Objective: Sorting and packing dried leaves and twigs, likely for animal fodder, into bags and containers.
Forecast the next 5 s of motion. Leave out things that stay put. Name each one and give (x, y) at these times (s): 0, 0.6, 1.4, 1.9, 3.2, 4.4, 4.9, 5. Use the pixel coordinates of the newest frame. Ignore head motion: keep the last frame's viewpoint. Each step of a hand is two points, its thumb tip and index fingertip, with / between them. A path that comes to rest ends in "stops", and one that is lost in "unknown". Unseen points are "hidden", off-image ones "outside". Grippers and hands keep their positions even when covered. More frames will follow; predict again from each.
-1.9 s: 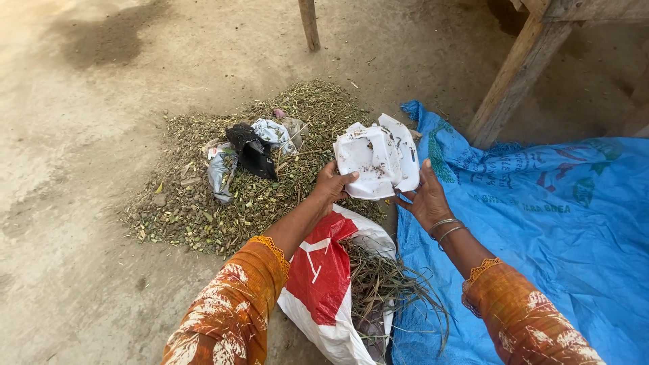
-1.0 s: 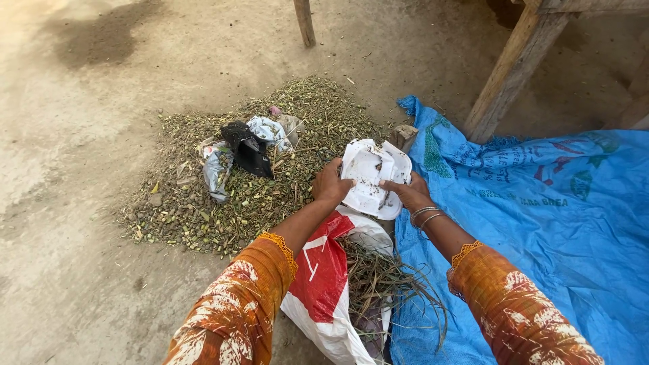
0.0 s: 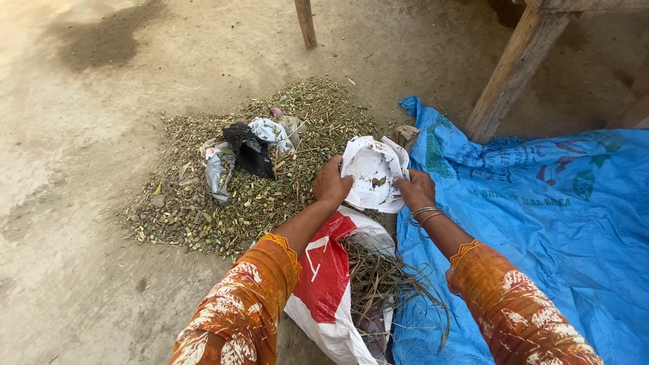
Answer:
white foam food container: (374, 174) (369, 181) (378, 175) (383, 176) (508, 223) (518, 248) (528, 250) (528, 250)
left hand: (351, 180)/(341, 160) (356, 169)/(349, 160) (358, 182)/(342, 167) (360, 188)/(351, 170) (476, 229)/(465, 209) (498, 244)/(487, 221) (485, 230)/(475, 209) (479, 227)/(469, 205)
right hand: (395, 181)/(397, 179) (384, 186)/(388, 179) (393, 184)/(396, 177) (397, 186)/(402, 180) (525, 236)/(530, 234) (543, 244)/(559, 237) (499, 220)/(502, 210) (491, 216)/(493, 206)

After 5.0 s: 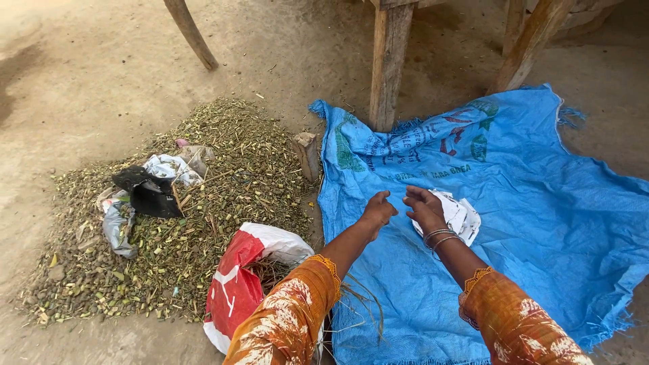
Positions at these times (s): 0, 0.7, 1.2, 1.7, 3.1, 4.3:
red and white bag of twigs: (251, 282) (251, 282) (251, 282) (251, 282) (247, 310) (238, 251)
left hand: (397, 211)/(388, 192) (341, 197)/(335, 180) (296, 195)/(297, 184) (275, 220)/(276, 200) (250, 261)/(250, 244) (235, 183)/(243, 168)
right hand: (405, 199)/(407, 188) (343, 187)/(342, 178) (292, 191)/(291, 182) (283, 217)/(282, 207) (290, 252)/(280, 240) (287, 174)/(280, 167)

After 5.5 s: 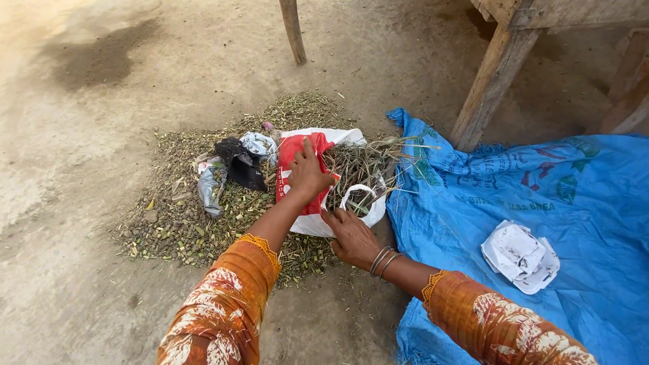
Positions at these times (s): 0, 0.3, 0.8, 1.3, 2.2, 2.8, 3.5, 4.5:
left hand: (335, 182)/(303, 138) (310, 193)/(288, 149) (317, 192)/(296, 163) (332, 184)/(307, 150) (344, 217)/(334, 189) (340, 212)/(330, 183) (355, 205)/(350, 180) (439, 245)/(448, 215)
right hand: (336, 244)/(324, 211) (338, 247)/(325, 220) (350, 239)/(338, 215) (360, 231)/(350, 204) (356, 215)/(355, 209) (353, 216)/(351, 209) (366, 208)/(367, 202) (459, 246)/(458, 226)

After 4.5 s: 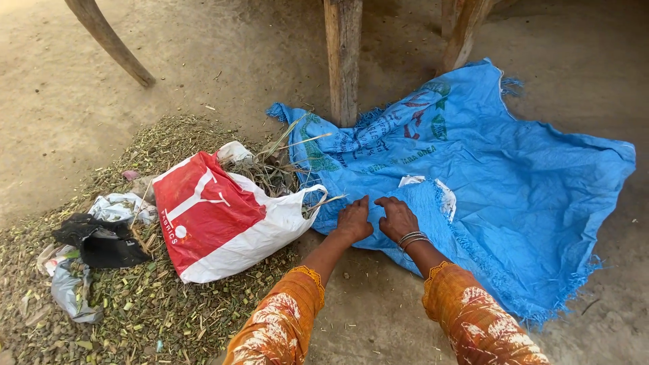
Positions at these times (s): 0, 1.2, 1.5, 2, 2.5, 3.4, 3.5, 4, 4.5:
blue woven tarp: (461, 188) (452, 213) (448, 209) (443, 213) (445, 215) stops
left hand: (368, 227)/(365, 195) (330, 288)/(343, 294) (331, 311)/(348, 305) (349, 352)/(376, 339) (353, 355)/(372, 346) (349, 312)/(361, 295) (338, 282)/(347, 263) (239, 202)/(236, 167) (241, 209)/(242, 195)
right hand: (384, 222)/(377, 202) (401, 327)/(405, 323) (402, 334)/(389, 330) (411, 310)/(405, 290) (457, 293)/(476, 285) (381, 261)/(398, 248) (361, 255)/(378, 239) (292, 220)/(315, 205) (277, 222)/(311, 201)

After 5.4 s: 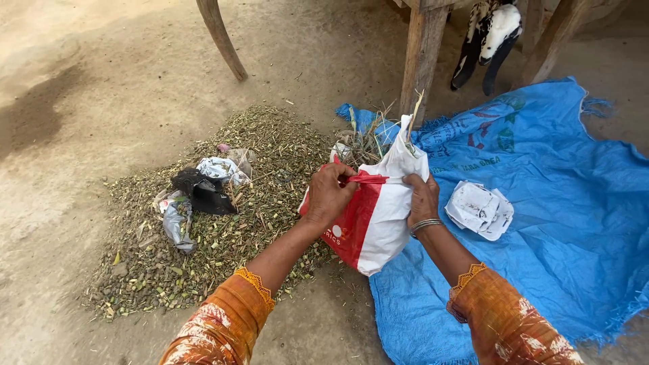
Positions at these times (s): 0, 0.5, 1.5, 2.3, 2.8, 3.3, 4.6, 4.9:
red and white bag of twigs: (367, 205) (448, 195) (599, 201) outside outside outside hidden hidden
left hand: (354, 182)/(352, 178) (421, 178)/(417, 173) (539, 237)/(529, 196) (551, 258)/(569, 228) (599, 272)/(605, 244) (528, 251)/(548, 226) (266, 214)/(262, 185) (237, 209)/(230, 184)
right hand: (406, 178)/(407, 165) (487, 172)/(494, 155) outside (585, 244)/(605, 224) (595, 264)/(614, 254) (545, 240)/(553, 228) (274, 202)/(267, 184) (244, 198)/(234, 183)

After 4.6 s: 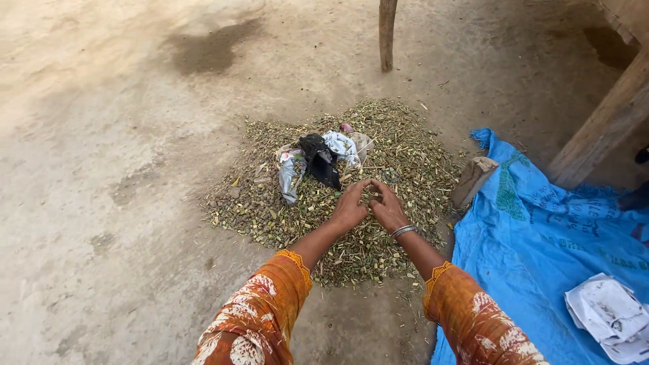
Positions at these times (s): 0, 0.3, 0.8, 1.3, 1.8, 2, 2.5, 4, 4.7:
black plastic bag: (320, 160) (320, 160) (318, 146) (321, 147) (345, 179) (345, 174) (332, 196) (338, 189) (347, 195)
left hand: (361, 209)/(368, 180) (337, 191)/(341, 167) (321, 173)/(319, 150) (331, 168)/(336, 158) (362, 211)/(371, 204) (337, 179)/(331, 182) (318, 187)/(322, 189) (305, 166)/(327, 169) (307, 164)/(314, 172)
right hand: (372, 201)/(372, 181) (347, 185)/(344, 166) (336, 173)/(331, 154) (339, 155)/(345, 146) (368, 180)/(366, 163) (363, 172)/(359, 146) (340, 195)/(331, 192) (371, 167)/(379, 163) (380, 160)/(381, 170)

